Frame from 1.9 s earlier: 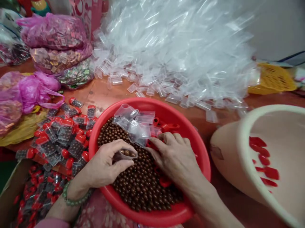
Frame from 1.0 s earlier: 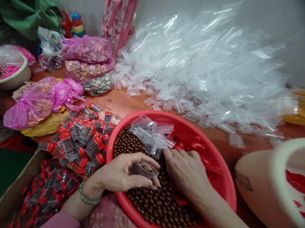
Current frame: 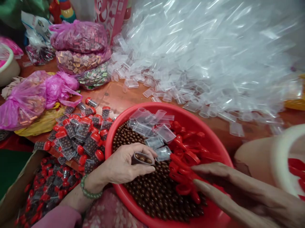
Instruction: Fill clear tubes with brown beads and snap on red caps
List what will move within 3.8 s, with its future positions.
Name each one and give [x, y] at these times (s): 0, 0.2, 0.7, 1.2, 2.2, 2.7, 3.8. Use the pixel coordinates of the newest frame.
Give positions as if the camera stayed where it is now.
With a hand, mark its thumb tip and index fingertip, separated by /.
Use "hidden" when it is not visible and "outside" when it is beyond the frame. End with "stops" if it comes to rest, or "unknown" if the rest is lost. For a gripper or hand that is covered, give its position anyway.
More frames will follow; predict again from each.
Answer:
red cap: [186, 172] [173, 176] [160, 169] [173, 145] [145, 144] [144, 146] [140, 148]
left hand: [159, 171]/[153, 166] [160, 170]/[151, 162] [165, 177]/[154, 163] [145, 175]/[160, 157] [150, 164]/[151, 162] [153, 162]/[150, 161] [136, 133]/[147, 158]
right hand: [192, 182]/[189, 171] [173, 182]/[169, 168] [158, 173]/[153, 166] [173, 148]/[176, 142] [147, 147]/[149, 146] [147, 151]/[143, 150] [132, 163]/[134, 138]

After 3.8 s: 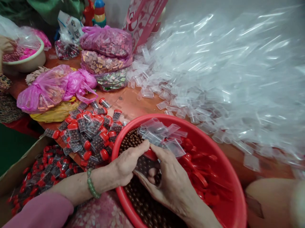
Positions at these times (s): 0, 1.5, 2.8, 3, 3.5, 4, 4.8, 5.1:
clear plastic tube: hidden [152, 138] [150, 178] [145, 178] [155, 169] [151, 164] [153, 169] [157, 171]
left hand: [148, 139]/[155, 165] [71, 168]/[74, 161] [140, 170]/[151, 174] [146, 179]/[157, 181] [157, 173]/[160, 171] [156, 170]/[159, 164] [158, 176]/[162, 175] [163, 180]/[165, 176]
right hand: [139, 167]/[148, 143] [148, 143]/[151, 135] [144, 156]/[149, 168] [179, 155]/[170, 156] [179, 175]/[165, 165] [182, 204]/[177, 210] unknown

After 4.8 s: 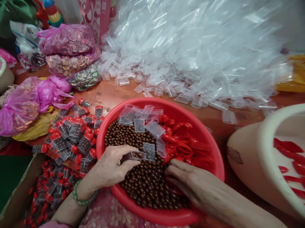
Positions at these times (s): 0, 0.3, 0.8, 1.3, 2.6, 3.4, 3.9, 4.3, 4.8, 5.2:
clear plastic tube: [135, 156] [137, 157] [134, 156] [132, 155] [127, 153] [136, 158] [133, 159] [133, 160] [132, 162] [131, 162]
red cap: hidden [158, 155] [147, 163] [141, 168] [142, 157] [151, 157] [138, 151] [137, 154] [135, 156] [134, 153]
left hand: [139, 161]/[143, 158] [143, 163]/[146, 159] [143, 160]/[146, 155] [144, 165]/[140, 158] [145, 162]/[137, 155] [143, 168]/[139, 162] [145, 171]/[147, 165] [144, 172]/[150, 165] [145, 174]/[152, 169] [149, 177]/[148, 171]

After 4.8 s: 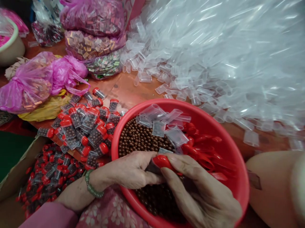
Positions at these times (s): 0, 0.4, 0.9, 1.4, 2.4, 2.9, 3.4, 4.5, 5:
red cap: [163, 161] [161, 158] [159, 162] [64, 182] hidden hidden hidden hidden hidden
clear plastic tube: [165, 152] [165, 152] [165, 152] [168, 158] [166, 184] [169, 174] [167, 162] [166, 152] [163, 157]
red cap: hidden hidden hidden hidden hidden hidden hidden [188, 169] [197, 165]
clear plastic tube: [182, 153] [182, 153] [182, 153] hidden hidden [182, 165] [183, 169] [162, 151] [162, 151]
left hand: [172, 184]/[179, 180] [186, 192]/[174, 181] [191, 198]/[172, 188] [63, 187]/[66, 173] [156, 179]/[159, 184] [166, 183]/[170, 179] [176, 170]/[172, 154] [186, 166]/[175, 157] [182, 168]/[179, 158]
right hand: [160, 170]/[164, 160] [147, 170]/[158, 149] [143, 174]/[160, 152] [170, 168]/[164, 152] [169, 186]/[161, 168] [179, 161]/[174, 162] [180, 173]/[171, 162] [189, 181]/[178, 178] [199, 159]/[184, 157]

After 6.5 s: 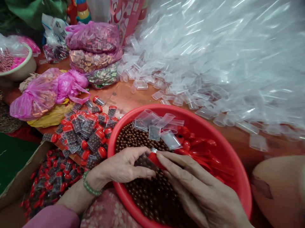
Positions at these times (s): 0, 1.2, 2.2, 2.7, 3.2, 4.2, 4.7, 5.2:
clear plastic tube: [145, 163] [142, 157] [143, 160] [104, 179] hidden hidden hidden hidden
red cap: [156, 160] [148, 152] [145, 151] [108, 172] hidden hidden hidden hidden
clear plastic tube: [154, 151] [154, 151] [154, 151] [154, 151] [155, 154] [150, 158] [147, 160] [152, 167]
left hand: [165, 179]/[156, 167] [159, 155]/[157, 163] [156, 159]/[166, 165] [109, 165]/[121, 167] unknown
right hand: [167, 174]/[155, 156] [157, 160]/[155, 147] [139, 168]/[146, 144] [168, 167]/[161, 149] [154, 161]/[150, 146] [158, 166]/[148, 168] [144, 169]/[139, 154] [161, 178]/[153, 161]

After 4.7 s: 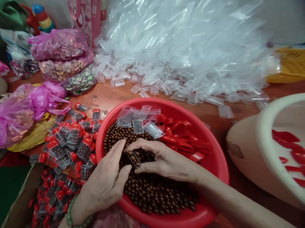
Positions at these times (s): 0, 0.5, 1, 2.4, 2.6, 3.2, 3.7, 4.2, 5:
clear plastic tube: [134, 159] [139, 165] [138, 162] [135, 157] [136, 158] [139, 162] [140, 167] [139, 167] [142, 170]
red cap: hidden hidden hidden [181, 162] [157, 160] [159, 172] [159, 171] [157, 163] [148, 164]
left hand: [129, 166]/[126, 142] [145, 170]/[147, 166] [143, 166]/[144, 165] [151, 165]/[147, 159] [155, 164]/[145, 158] [155, 169]/[156, 162] [162, 176]/[159, 171] [150, 173]/[157, 167] [153, 185]/[152, 188]
right hand: [133, 168]/[126, 154] [145, 176]/[136, 160] [146, 168]/[151, 166] [189, 153]/[188, 149] [158, 162]/[154, 163] [153, 179]/[167, 171] [154, 177]/[154, 166] [154, 170]/[159, 169] [150, 170]/[144, 165]

